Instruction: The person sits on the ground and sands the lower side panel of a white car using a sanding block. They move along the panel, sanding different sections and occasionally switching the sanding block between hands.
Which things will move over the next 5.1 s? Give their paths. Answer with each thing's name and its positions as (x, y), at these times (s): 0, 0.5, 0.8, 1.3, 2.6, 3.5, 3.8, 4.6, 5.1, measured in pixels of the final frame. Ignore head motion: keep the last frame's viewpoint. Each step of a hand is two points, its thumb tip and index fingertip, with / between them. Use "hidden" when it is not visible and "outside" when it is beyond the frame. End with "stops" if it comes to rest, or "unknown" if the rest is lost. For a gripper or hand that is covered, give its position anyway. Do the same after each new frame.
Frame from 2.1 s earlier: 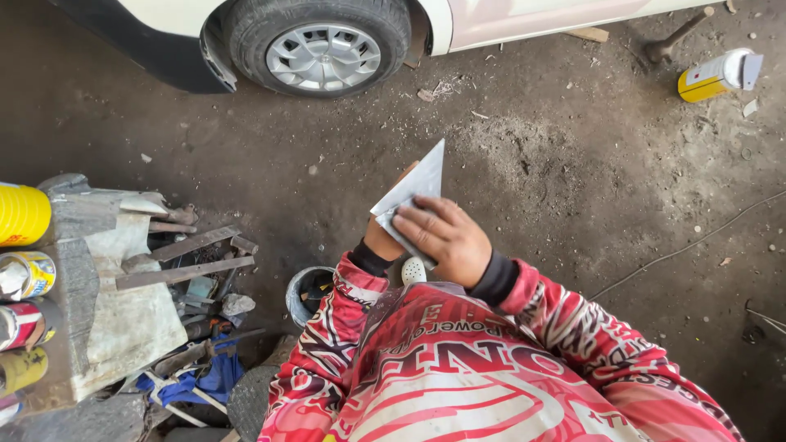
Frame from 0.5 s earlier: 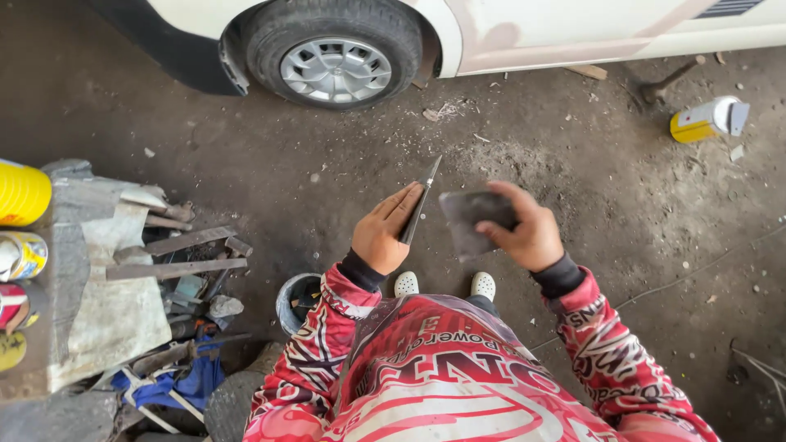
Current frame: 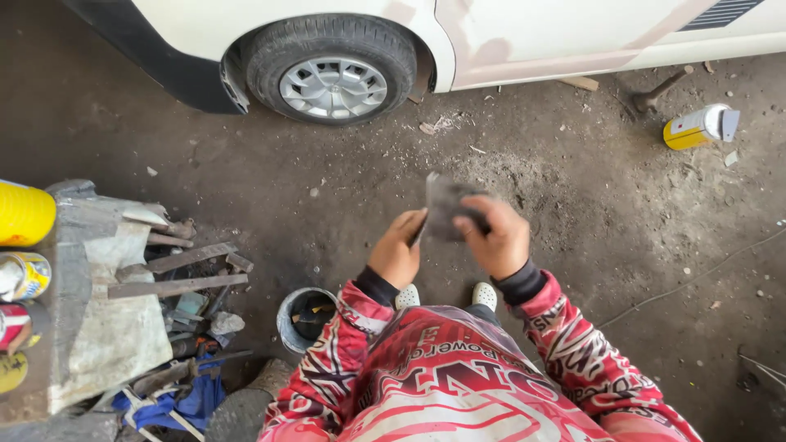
thin steel putty scraper: (425, 215) (449, 241) (477, 261) (532, 247) (428, 142) (426, 95) (430, 91) (434, 95) (431, 100)
thin steel putty scraper: (454, 209) (445, 270) (473, 284) (549, 282) (495, 114) outside outside outside (498, 62)
left hand: (413, 238)/(421, 208) (429, 244)/(431, 244) (476, 249)/(470, 219) (492, 245)/(486, 247) (415, 148)/(408, 143) (414, 99)/(410, 95) (418, 94)/(415, 91) (422, 95)/(419, 93) (418, 102)/(416, 98)
right hand: (463, 214)/(477, 193) (462, 253)/(453, 247) (478, 274)/(470, 260) (544, 254)/(533, 252) (500, 116)/(510, 94) outside outside outside (505, 51)/(508, 40)

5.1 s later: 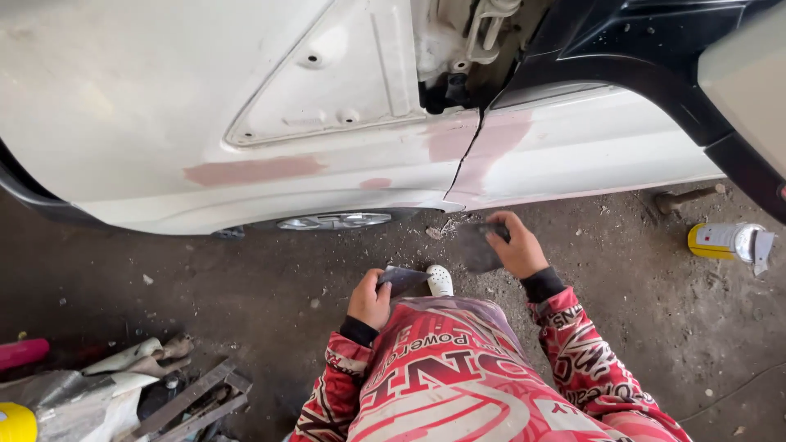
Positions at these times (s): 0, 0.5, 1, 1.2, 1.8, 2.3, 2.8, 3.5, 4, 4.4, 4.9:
thin steel putty scraper: (480, 247) (428, 170) (427, 167) (419, 166) (433, 163) (432, 163) (440, 160) (443, 161) (435, 170) (457, 246) (454, 176)
right hand: (488, 235)/(492, 221) (452, 165)/(458, 162) (453, 165)/(460, 161) (442, 164)/(448, 160) (459, 161)/(466, 160) (458, 161)/(465, 158) (468, 159)/(472, 157) (470, 160)/(475, 160) (463, 168)/(467, 166) (462, 238)/(460, 223) (479, 170)/(476, 162)

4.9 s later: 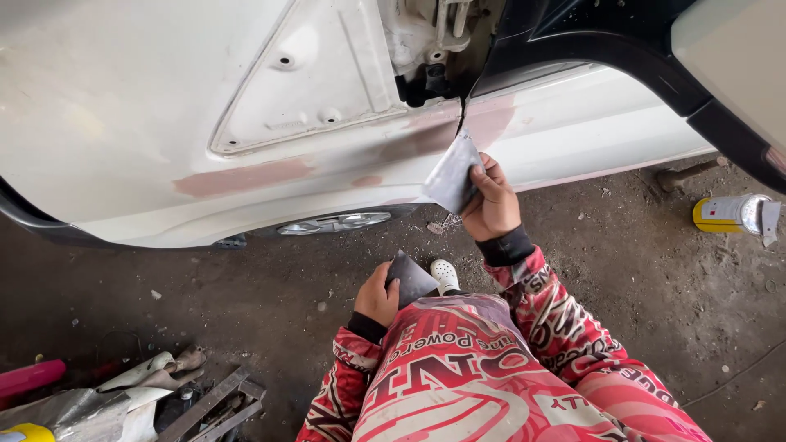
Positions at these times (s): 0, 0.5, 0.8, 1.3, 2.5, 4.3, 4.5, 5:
thin steel putty scraper: (409, 279) (421, 286) (416, 290) (415, 290) (406, 274) (393, 287) (387, 287) (389, 303)
thin steel putty scraper: (453, 174) (408, 250) (402, 253) (400, 254) (388, 242) hidden hidden (497, 269)
left hand: (396, 280)/(392, 263) (389, 267)/(394, 261) (389, 267)/(388, 267) (390, 267)/(387, 268) (369, 252)/(371, 253) (383, 287)/(380, 287) (376, 299)/(378, 288) (380, 307)/(374, 291)
right hand: (478, 167)/(474, 160) (416, 235)/(410, 224) (439, 179)/(470, 130) (449, 178)/(459, 175) (447, 251)/(429, 227) (537, 289)/(532, 281) (554, 327)/(554, 323) (505, 276)/(495, 262)

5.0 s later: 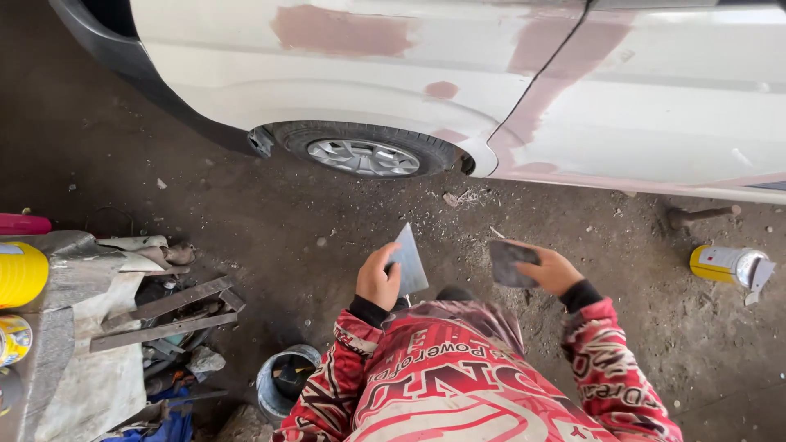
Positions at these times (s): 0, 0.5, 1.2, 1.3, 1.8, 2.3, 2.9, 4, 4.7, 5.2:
thin steel putty scraper: (407, 262) (420, 293) (442, 355) (424, 353) (355, 416) outside outside (375, 299) (398, 268) (406, 263)
thin steel putty scraper: (511, 263) (441, 347) (455, 408) (440, 425) outside outside outside (485, 181) (499, 86) (485, 123)
left hand: (397, 263)/(396, 247) (416, 303)/(414, 291) (434, 366)/(439, 340) (420, 365)/(428, 338) (360, 440)/(360, 410) outside outside (357, 304)/(364, 300) (381, 269)/(384, 264) (390, 265)/(393, 262)
right hand: (517, 271)/(510, 256) (438, 362)/(431, 328) (456, 417)/(449, 385) (447, 428)/(442, 396) outside/(425, 422) outside outside (486, 195)/(499, 186) (499, 98)/(510, 62) (486, 132)/(493, 108)

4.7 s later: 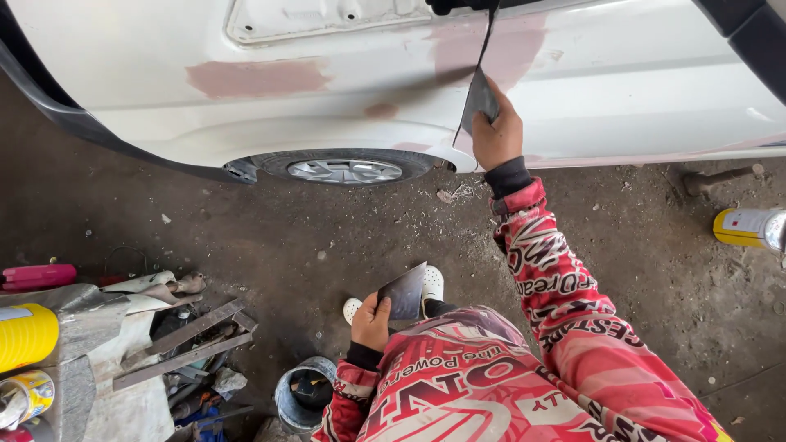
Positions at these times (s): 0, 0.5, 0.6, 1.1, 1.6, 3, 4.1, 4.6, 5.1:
thin steel putty scraper: (478, 101) (471, 135) (472, 131) (470, 123) (470, 114) (467, 144) (393, 281) stops
left hand: (387, 298)/(390, 291) (395, 293)/(398, 288) (396, 293)/(399, 288) (399, 295)/(403, 288) (399, 293)/(403, 287) (391, 287)/(386, 270) (384, 281)/(386, 287) stops
right hand: (480, 113)/(485, 75) (473, 145)/(477, 118) (474, 141)/(478, 116) (473, 134)/(475, 108) (472, 128)/(477, 96) (472, 145)/(471, 131) (479, 88)/(475, 89) (461, 136)/(462, 136) (460, 117)/(456, 118)

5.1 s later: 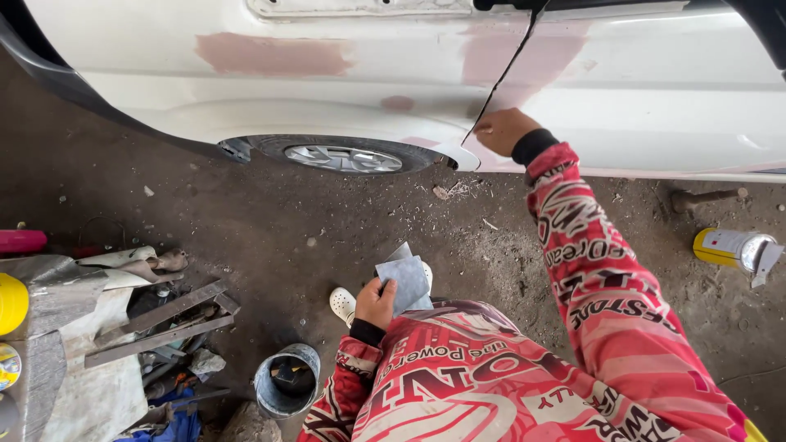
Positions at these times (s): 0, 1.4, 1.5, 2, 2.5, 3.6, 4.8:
thin steel putty scraper: (418, 295) (396, 256) (397, 270) (397, 294) (428, 253) (431, 267) (135, 261)
thin steel putty scraper: (403, 280) (391, 293) (387, 304) (444, 308) (424, 288) (412, 300) (205, 304)
left hand: (394, 280)/(393, 287) (371, 279)/(370, 292) (370, 291)/(367, 303) (383, 319)/(391, 321) (410, 290)/(403, 287) (406, 282)/(389, 280) (129, 254)/(119, 232)
right hand: (481, 116)/(476, 117) (402, 291)/(402, 278) (403, 295)/(399, 285) (472, 309)/(458, 298) (619, 221)/(641, 208) (581, 303)/(600, 291) (183, 323)/(171, 315)

